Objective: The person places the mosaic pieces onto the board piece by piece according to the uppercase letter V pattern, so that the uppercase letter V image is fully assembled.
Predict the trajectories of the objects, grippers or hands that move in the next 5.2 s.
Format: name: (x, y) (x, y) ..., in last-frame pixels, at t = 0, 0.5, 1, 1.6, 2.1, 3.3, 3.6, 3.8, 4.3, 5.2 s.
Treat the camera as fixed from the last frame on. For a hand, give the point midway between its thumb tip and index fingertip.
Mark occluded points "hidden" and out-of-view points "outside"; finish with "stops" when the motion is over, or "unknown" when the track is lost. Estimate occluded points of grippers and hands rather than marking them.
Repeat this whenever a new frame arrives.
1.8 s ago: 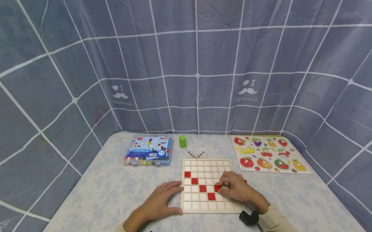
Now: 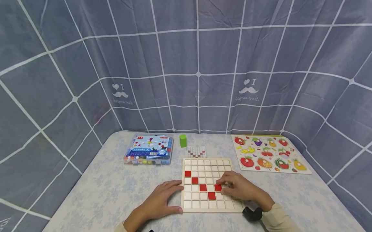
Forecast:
red square mosaic tile: (245, 182) (245, 182) (244, 181) (244, 182) (244, 182) (224, 180) stops
right hand: (217, 189) (239, 184) (241, 183) (243, 185) (243, 184) (223, 182) (223, 182) (223, 181) (223, 182) (230, 180)

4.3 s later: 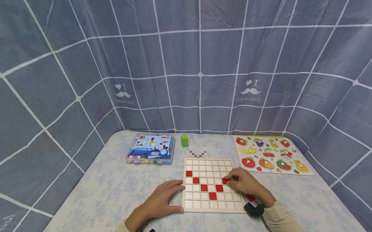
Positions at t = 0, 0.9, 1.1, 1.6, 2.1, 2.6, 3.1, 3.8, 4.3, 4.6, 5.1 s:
red square mosaic tile: (251, 197) (251, 197) (251, 197) (250, 198) (250, 198) (250, 197) (248, 192) (230, 173) stops
right hand: (224, 182) (232, 180) (242, 189) (247, 198) (248, 198) (247, 198) (245, 192) (228, 174) stops

